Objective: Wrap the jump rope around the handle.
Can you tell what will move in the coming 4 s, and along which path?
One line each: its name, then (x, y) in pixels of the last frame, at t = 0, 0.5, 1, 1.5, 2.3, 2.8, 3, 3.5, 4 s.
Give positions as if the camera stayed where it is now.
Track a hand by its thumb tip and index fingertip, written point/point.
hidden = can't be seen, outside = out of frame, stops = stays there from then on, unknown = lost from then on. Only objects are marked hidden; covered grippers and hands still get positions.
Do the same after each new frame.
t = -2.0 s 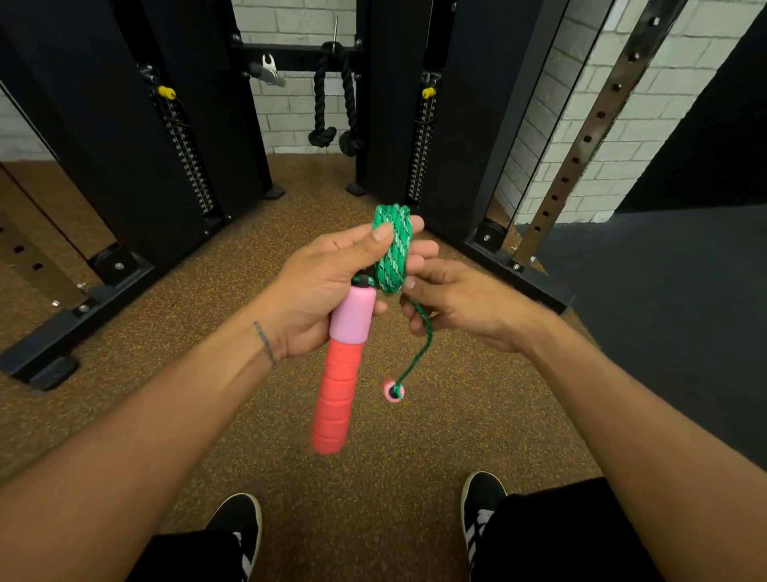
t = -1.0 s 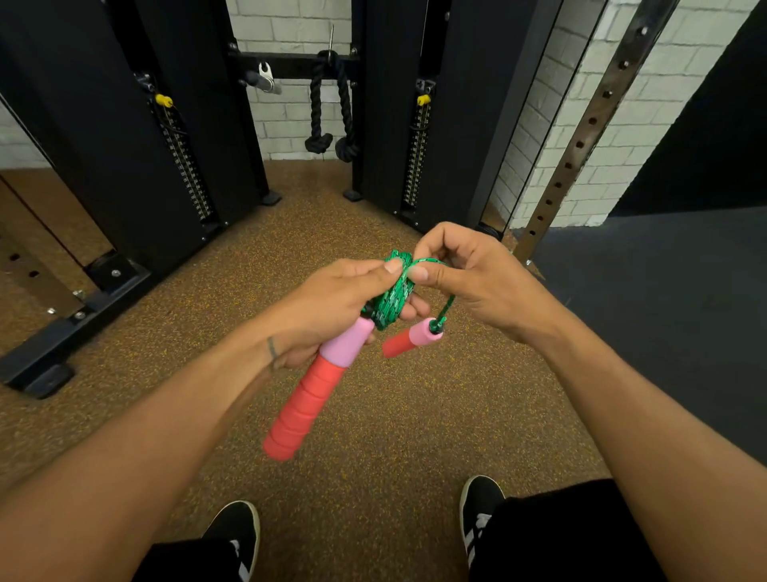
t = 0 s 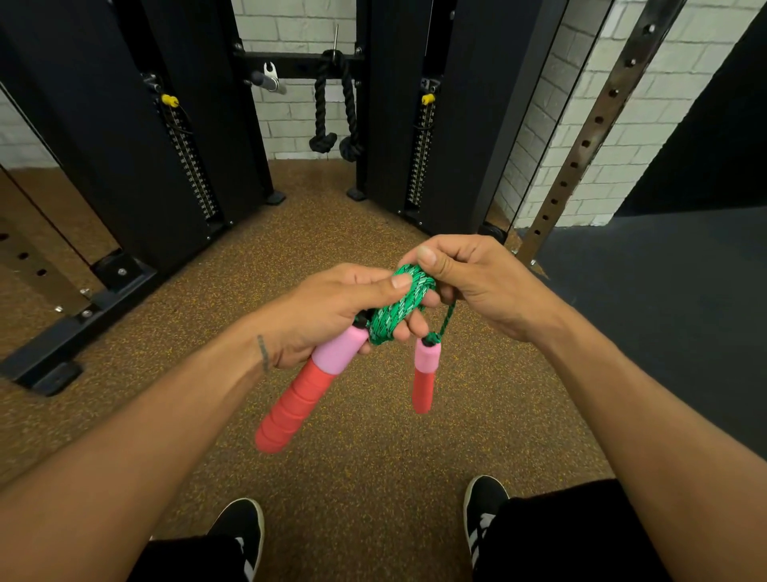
green jump rope with red and pink handles: (394, 311) (392, 303) (392, 298) (376, 258) (393, 266) (379, 303) (377, 315) (371, 295) (381, 294)
left hand: (411, 280)/(433, 303) (414, 278)/(441, 272) (401, 257)/(436, 264) (364, 207)/(403, 208) (398, 302)/(376, 299) (383, 333)/(367, 322) (379, 348)/(367, 336) (372, 332)/(382, 317) (391, 318)/(386, 302)
right hand: (417, 250)/(397, 267) (431, 226)/(396, 265) (425, 227)/(404, 267) (395, 267)/(375, 271) (418, 224)/(363, 279) (394, 345)/(368, 275) (385, 345)/(363, 282) (381, 308)/(374, 284) (392, 292)/(395, 291)

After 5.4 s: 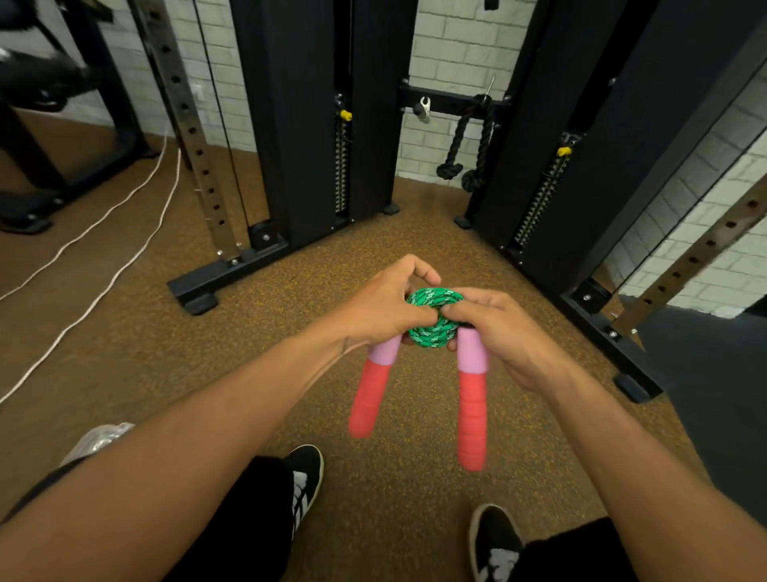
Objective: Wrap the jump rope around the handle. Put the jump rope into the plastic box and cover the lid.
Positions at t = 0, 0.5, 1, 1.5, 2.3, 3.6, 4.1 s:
green jump rope with red and pink handles: (431, 326) (398, 320) (256, 365) (184, 430) (202, 472) (191, 493) (153, 477)
clear plastic lid with white handle: hidden hidden hidden (57, 486) (57, 486) (57, 486) (68, 506)
left hand: (429, 319)/(437, 288) (396, 313)/(396, 286) (255, 362)/(260, 345) (184, 425)/(192, 410) (202, 468)/(199, 452) (183, 464)/(183, 455) (87, 456)/(85, 451)
right hand: (438, 313)/(423, 306) (406, 309)/(392, 301) (267, 364)/(259, 352) (198, 427)/(195, 414) (201, 473)/(196, 473) (194, 464)/(190, 464) (187, 442)/(181, 445)

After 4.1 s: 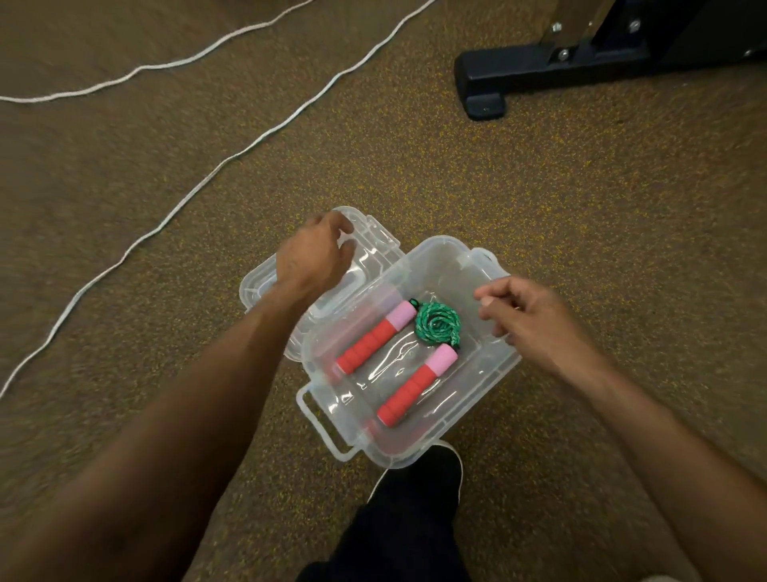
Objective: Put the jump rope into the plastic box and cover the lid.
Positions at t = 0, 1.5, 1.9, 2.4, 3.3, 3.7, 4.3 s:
clear plastic lid with white handle: (326, 286) (329, 232) (390, 311) (412, 330) (407, 324) (405, 318) (413, 329)
left hand: (352, 240)/(349, 231) (401, 167)/(384, 161) (497, 318)/(488, 265) (506, 363)/(510, 333) (485, 365)/(497, 314) (483, 365)/(494, 318) (513, 364)/(474, 262)
right hand: (480, 300)/(470, 299) (436, 225)/(427, 225) (483, 228)/(468, 221) (472, 267)/(470, 242) (465, 250)/(466, 249) (468, 256)/(468, 255) (482, 253)/(475, 284)

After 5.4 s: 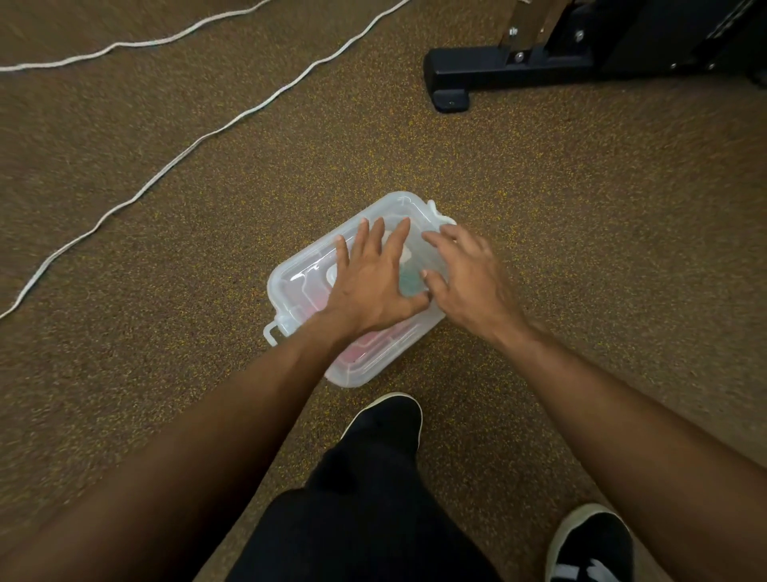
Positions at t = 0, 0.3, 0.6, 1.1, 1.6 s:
left hand: (434, 289)/(401, 220) (330, 300)/(260, 277) (309, 308)/(294, 334) (313, 302)/(290, 329) (306, 310)/(267, 320)
right hand: (423, 266)/(428, 229) (340, 344)/(340, 273) (324, 360)/(324, 282) stops

